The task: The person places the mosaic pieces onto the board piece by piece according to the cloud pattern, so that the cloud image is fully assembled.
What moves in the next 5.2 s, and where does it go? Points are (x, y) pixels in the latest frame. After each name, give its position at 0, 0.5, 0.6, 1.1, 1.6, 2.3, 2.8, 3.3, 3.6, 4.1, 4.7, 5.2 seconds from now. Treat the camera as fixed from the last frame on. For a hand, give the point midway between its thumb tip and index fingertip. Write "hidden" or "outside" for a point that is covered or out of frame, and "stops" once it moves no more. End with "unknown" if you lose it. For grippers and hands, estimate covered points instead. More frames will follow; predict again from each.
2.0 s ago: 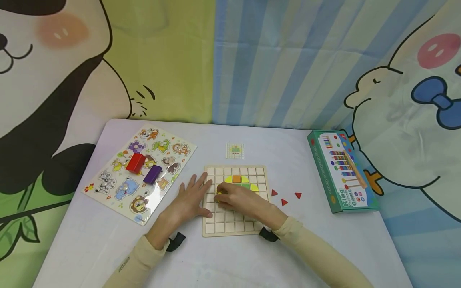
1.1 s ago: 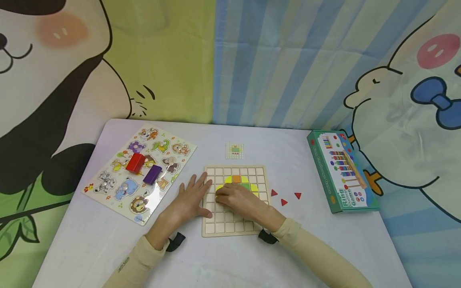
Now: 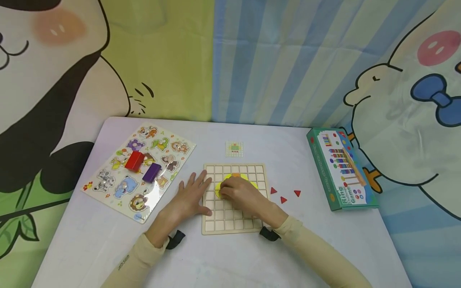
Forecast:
red triangle mosaic piece: (273, 190) (273, 190) (273, 190) (273, 190) (272, 191) (266, 185) (232, 199) (229, 205) stops
right hand: (219, 196) (253, 177) (262, 176) (278, 188) (270, 193) (264, 189) (230, 202) (225, 209) (225, 211) (226, 212) (254, 189) (288, 187)

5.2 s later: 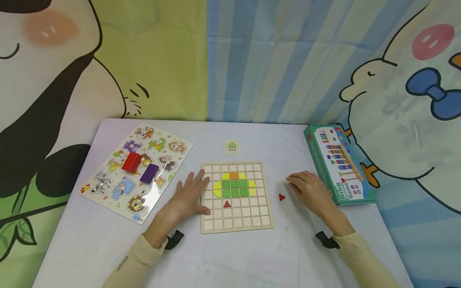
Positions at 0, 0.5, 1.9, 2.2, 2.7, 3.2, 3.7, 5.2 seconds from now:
red triangle mosaic piece: (295, 189) (295, 188) (259, 181) (239, 196) (236, 203) stops
right hand: (286, 184) (294, 191) (258, 185) (237, 199) (233, 207) (233, 208) (235, 209) (280, 198)

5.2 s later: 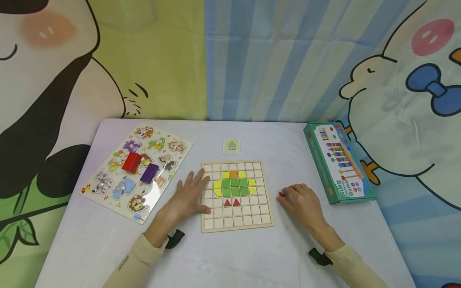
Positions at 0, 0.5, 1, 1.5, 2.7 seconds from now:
red triangle mosaic piece: (282, 194) (281, 193) (278, 190) (252, 194) (245, 202)
right hand: (280, 197) (280, 196) (276, 193) (249, 197) (243, 206)

